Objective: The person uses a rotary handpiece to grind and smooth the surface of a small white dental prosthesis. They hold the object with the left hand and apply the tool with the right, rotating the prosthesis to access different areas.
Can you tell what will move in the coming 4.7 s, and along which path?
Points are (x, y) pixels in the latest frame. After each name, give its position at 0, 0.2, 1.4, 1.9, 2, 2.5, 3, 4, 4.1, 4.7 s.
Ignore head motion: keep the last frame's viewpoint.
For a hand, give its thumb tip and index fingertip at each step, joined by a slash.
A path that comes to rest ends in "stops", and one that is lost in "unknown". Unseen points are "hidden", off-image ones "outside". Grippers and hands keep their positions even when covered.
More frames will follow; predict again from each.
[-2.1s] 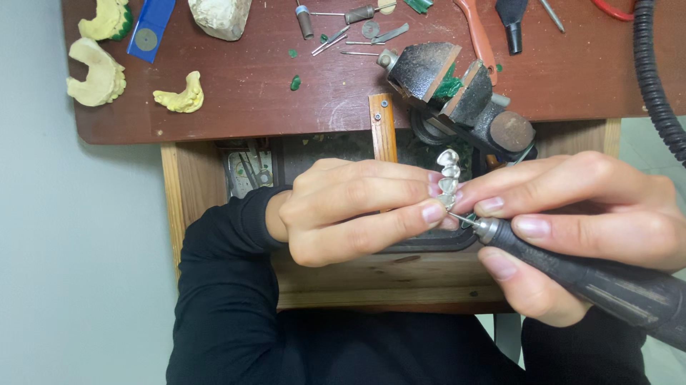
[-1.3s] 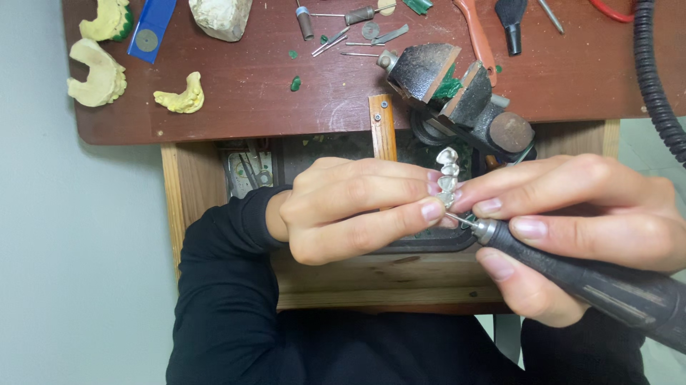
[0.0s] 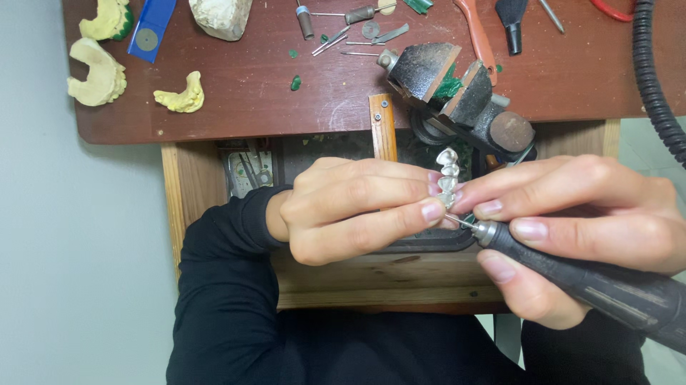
silver-white dental prosthesis: (448, 180) (449, 180) (447, 181) (446, 180) (446, 181) (447, 180) (455, 193) stops
black rotary handpiece: (583, 281) (584, 276) (582, 278) (581, 280) (582, 285) (584, 279) (591, 279) (589, 266) stops
left hand: (413, 218)/(435, 206) (412, 218)/(435, 206) (404, 220)/(433, 208) (409, 215)/(434, 206) (410, 218)/(432, 206) (416, 216)/(434, 205) (449, 234)/(437, 212) (415, 225)/(438, 209) stops

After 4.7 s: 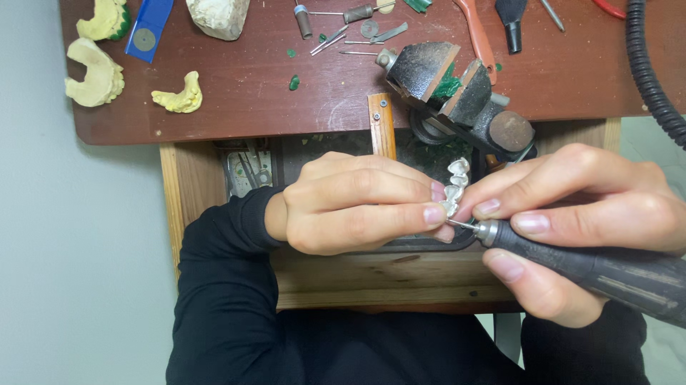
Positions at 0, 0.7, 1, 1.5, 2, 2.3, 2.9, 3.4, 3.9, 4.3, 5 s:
silver-white dental prosthesis: (454, 190) (454, 190) (454, 189) (453, 189) (459, 190) (458, 189) (435, 186) (430, 191) (428, 194) stops
black rotary handpiece: (590, 268) (590, 268) (590, 268) (590, 269) (601, 265) (598, 280) (586, 295) stops
left hand: (419, 224)/(436, 209) (412, 224)/(435, 209) (419, 220)/(436, 205) (412, 224)/(436, 209) (446, 234)/(432, 204) (426, 237)/(429, 207) (439, 235)/(425, 214) (442, 228)/(430, 219) (433, 226)/(433, 218) (425, 222)/(433, 220) (431, 220)/(434, 219)
right hand: (502, 248)/(532, 228) (504, 249)/(530, 232) (504, 246)/(532, 230) (505, 250)/(531, 230) (521, 252)/(553, 231) (513, 260)/(545, 243) (500, 260)/(525, 240) (495, 264)/(520, 237) (489, 259)/(520, 239) (489, 261)/(521, 244) (493, 265)/(522, 239)

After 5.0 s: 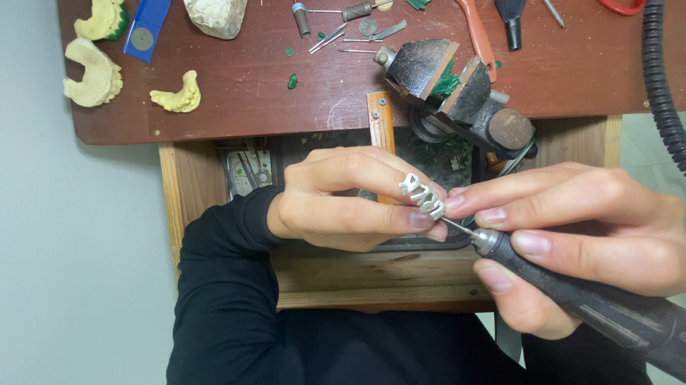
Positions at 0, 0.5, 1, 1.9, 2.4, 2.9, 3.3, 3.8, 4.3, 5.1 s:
silver-white dental prosthesis: (423, 196) (424, 197) (425, 199) (423, 198) (423, 198) (424, 198) (418, 191) (396, 214) (391, 230) (393, 230)
black rotary handpiece: (581, 297) (575, 297) (576, 298) (575, 297) (575, 297) (576, 298) (580, 299) (583, 303) (573, 309) (565, 301)
left hand: (430, 220)/(433, 219) (422, 218)/(430, 217) (428, 212)/(431, 216) (439, 218)/(431, 216) (444, 225)/(432, 217) (431, 219)/(430, 219) (440, 228)/(426, 218) (427, 243)/(409, 176) (413, 229)/(417, 217) (422, 228)/(424, 213)
right hand: (492, 265)/(521, 239) (483, 259)/(520, 239) (482, 262)/(519, 240) (484, 257)/(517, 237) (483, 259)/(517, 238) (484, 260)/(517, 241) (492, 265)/(521, 245) (494, 264)/(520, 250) (484, 282)/(513, 252) (474, 275)/(506, 246)

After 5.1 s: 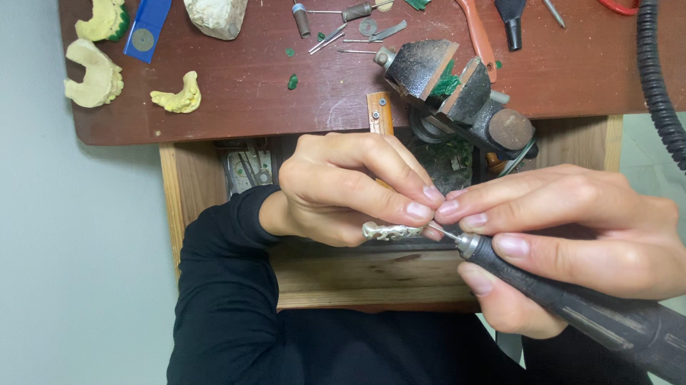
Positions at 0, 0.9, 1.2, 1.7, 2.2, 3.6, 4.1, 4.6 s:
silver-white dental prosthesis: (393, 231) (393, 233) (394, 231) (392, 233) (400, 230) (420, 226) stops
black rotary handpiece: (566, 302) (570, 301) (578, 284) (580, 289) (586, 291) (588, 229) stops
left hand: (422, 228)/(424, 213) (423, 230)/(423, 215) (430, 237)/(419, 211) (434, 261)/(414, 216) (441, 251)/(423, 208) (431, 222)/(433, 197) stops
right hand: (474, 276)/(506, 246) (472, 270)/(512, 249) (490, 260)/(509, 240) (493, 267)/(513, 249) (501, 265)/(520, 248) (507, 240)/(524, 207) (505, 239)/(523, 209) (501, 238)/(517, 208)

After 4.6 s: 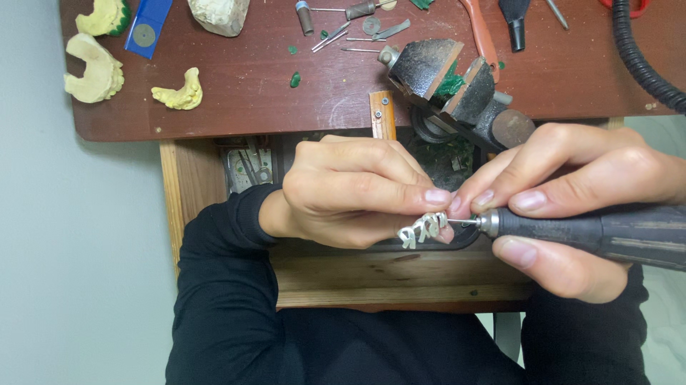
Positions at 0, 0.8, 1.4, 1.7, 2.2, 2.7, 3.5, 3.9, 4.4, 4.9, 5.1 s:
silver-white dental prosthesis: (422, 227) (423, 226) (426, 225) (427, 228) (426, 226) (420, 215) (418, 186) (417, 183) (415, 194) (406, 201) (425, 225)
black rotary handpiece: (593, 231) (593, 232) (592, 228) (592, 225) (593, 225) (601, 220) (594, 244) (592, 224) (596, 237) (591, 299) (592, 293)
left hand: (436, 219)/(438, 197) (432, 216)/(438, 197) (438, 217)/(438, 195) (437, 218)/(437, 197) (436, 217)/(439, 195) (446, 223)/(424, 170) (422, 230)/(434, 181) (422, 224)/(432, 182) (420, 237)/(441, 190) (425, 234)/(397, 166) (436, 243)/(407, 217)
right hand: (506, 237)/(522, 208) (506, 239)/(525, 210) (506, 231)/(521, 205) (506, 233)/(518, 203) (505, 231)/(520, 202) (518, 228)/(533, 197) (508, 241)/(538, 215) (505, 225)/(531, 196) (512, 241)/(540, 211) (506, 267)/(538, 251) (506, 260)/(537, 247)

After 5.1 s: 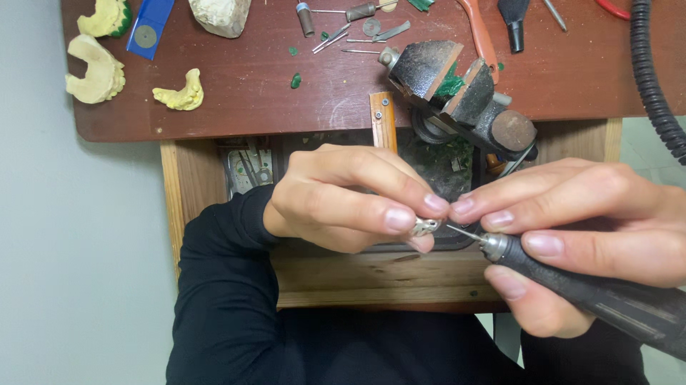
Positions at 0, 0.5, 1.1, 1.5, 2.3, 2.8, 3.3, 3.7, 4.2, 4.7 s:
silver-white dental prosthesis: (424, 226) (432, 227) (438, 222) (438, 219) (437, 214) (435, 217) (436, 219) (422, 210) (421, 199) (435, 201)
black rotary handpiece: (590, 293) (589, 288) (588, 273) (587, 245) (586, 250) (582, 257) (584, 263) (590, 261) (594, 270) (590, 258)
left hand: (435, 243)/(407, 218) (409, 238)/(418, 227) (427, 239)/(424, 225) (455, 224)/(431, 201) (452, 227)/(429, 198) (447, 228)/(427, 204) (429, 223)/(424, 209) (444, 238)/(423, 175) (438, 240)/(423, 118) (442, 232)/(420, 162)
right hand: (505, 261)/(536, 247) (506, 261)/(529, 244) (502, 256)/(531, 237) (511, 239)/(537, 217) (498, 234)/(527, 214) (495, 239)/(524, 222) (498, 244)/(525, 228) (508, 252)/(538, 228) (504, 257)/(535, 236) (506, 247)/(535, 224)

